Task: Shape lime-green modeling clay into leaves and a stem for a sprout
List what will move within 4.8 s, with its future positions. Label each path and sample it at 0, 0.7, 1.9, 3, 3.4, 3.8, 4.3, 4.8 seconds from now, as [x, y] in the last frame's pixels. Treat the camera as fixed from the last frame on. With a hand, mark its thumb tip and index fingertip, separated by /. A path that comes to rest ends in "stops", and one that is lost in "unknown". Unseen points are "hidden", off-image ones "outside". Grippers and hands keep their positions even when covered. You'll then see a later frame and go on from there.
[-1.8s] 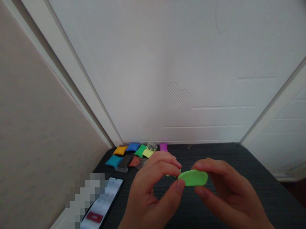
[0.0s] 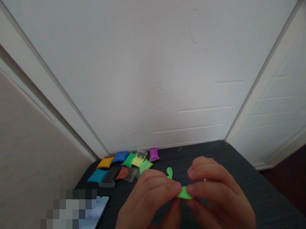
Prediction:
lime-green oval clay leaf: [185, 193] [186, 197] [185, 194] [184, 197] [184, 202] [190, 186] [184, 189] [177, 182]
left hand: [177, 199]/[190, 193] [179, 203]/[190, 198] [171, 199]/[177, 195] [174, 203]/[173, 204] [172, 205]/[168, 207] [178, 193]/[181, 188] [175, 187]/[177, 197] [172, 183]/[175, 180]
right hand: [193, 195]/[191, 196] [192, 197]/[189, 200] [191, 192]/[189, 190] [196, 188]/[194, 190] [197, 195]/[202, 194] [201, 182]/[200, 182] [198, 191]/[187, 165] [184, 193]/[176, 174]

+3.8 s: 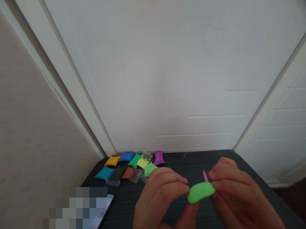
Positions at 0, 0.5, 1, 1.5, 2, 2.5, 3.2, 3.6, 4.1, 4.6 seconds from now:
lime-green oval clay leaf: [201, 192] [195, 195] [187, 186] [182, 181] [185, 174] [185, 173] [186, 180] [189, 186] [202, 190] [201, 194]
left hand: [188, 197]/[193, 193] [185, 192]/[187, 202] [182, 187]/[184, 184] [179, 184]/[180, 175] [183, 179]/[182, 177] [181, 180]/[183, 176] [185, 185]/[186, 178] [186, 193]/[191, 185] [187, 196]/[194, 192] [184, 197]/[188, 189]
right hand: [211, 190]/[212, 188] [208, 198]/[198, 170] [193, 199]/[187, 178] [187, 190]/[183, 170] [192, 180]/[190, 177] [192, 182]/[190, 176] [194, 188]/[190, 181] [196, 192]/[193, 185] [199, 194]/[195, 187] [199, 196]/[195, 191]

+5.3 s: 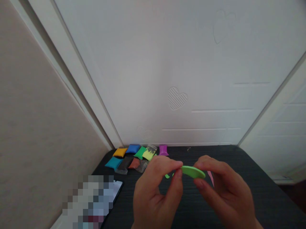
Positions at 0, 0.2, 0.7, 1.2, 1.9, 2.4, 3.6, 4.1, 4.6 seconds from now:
lime-green oval clay leaf: [193, 172] [193, 170] [198, 176] [195, 177] [193, 177] [191, 174] [199, 194] [195, 182] [193, 172]
left hand: [179, 174]/[184, 167] [178, 175]/[182, 168] [184, 183]/[190, 179] [185, 183]/[191, 178] [187, 182]/[193, 175] [185, 179]/[188, 167] [185, 191]/[192, 188] unknown
right hand: [198, 182]/[198, 171] [200, 179]/[198, 170] [201, 180]/[201, 171] [200, 184]/[199, 176] [199, 182]/[198, 176] [198, 179]/[196, 174] [205, 193]/[200, 187] unknown

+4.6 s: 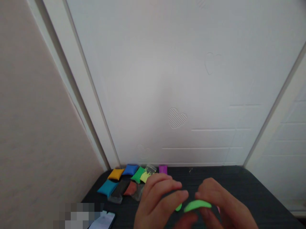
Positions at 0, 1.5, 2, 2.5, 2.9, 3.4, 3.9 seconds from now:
lime-green oval clay leaf: [197, 205] [202, 170] [196, 196] [195, 197] [192, 199] [191, 197] [202, 177]
lime-green curved clay stem with leaf: [179, 207] [173, 180] [177, 213] [179, 218] [181, 219] [184, 216] [173, 185]
left hand: [186, 208]/[184, 192] [175, 175]/[171, 169] [174, 198]/[169, 195] [174, 197]/[169, 195] [177, 203]/[172, 194] [179, 202]/[175, 193] [172, 178]/[168, 173]
right hand: [202, 206]/[197, 198] [203, 174]/[201, 170] [199, 197]/[195, 195] [195, 198]/[194, 194] [193, 202]/[192, 193] [191, 201]/[191, 190] [200, 179]/[200, 169]

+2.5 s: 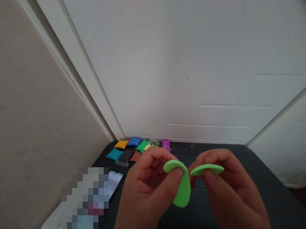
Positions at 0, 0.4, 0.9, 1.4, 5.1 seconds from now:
lime-green oval clay leaf: [207, 169] [203, 171] [202, 168] [212, 151] hidden
lime-green curved clay stem with leaf: [183, 184] [183, 185] [185, 182] [176, 158] [186, 169]
left hand: [182, 167]/[176, 165] [185, 173]/[180, 165] [187, 173]/[183, 163] [176, 150]/[172, 145] unknown
right hand: [207, 170]/[207, 166] [204, 173]/[205, 165] [202, 173]/[202, 162] [211, 152]/[211, 143] unknown

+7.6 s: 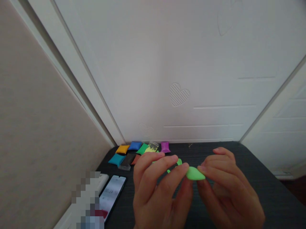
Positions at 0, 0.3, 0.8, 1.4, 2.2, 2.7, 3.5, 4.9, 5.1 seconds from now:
lime-green oval clay leaf: [195, 174] [194, 169] [190, 163] [190, 160] [190, 162] [189, 161] [188, 162] stops
left hand: [181, 172]/[188, 170] [183, 171]/[189, 169] [183, 167]/[189, 162] [181, 165]/[186, 160] [182, 166]/[185, 162] [181, 168]/[185, 164] [180, 169]/[183, 166] [181, 165]/[184, 163] [181, 165]/[185, 162]
right hand: [202, 175]/[200, 174] [200, 171]/[200, 171] [198, 167]/[195, 161] [197, 164]/[192, 163] [193, 167]/[191, 165] [199, 170]/[195, 165] [191, 174]/[187, 172] [191, 165]/[187, 166] [190, 165]/[187, 169]

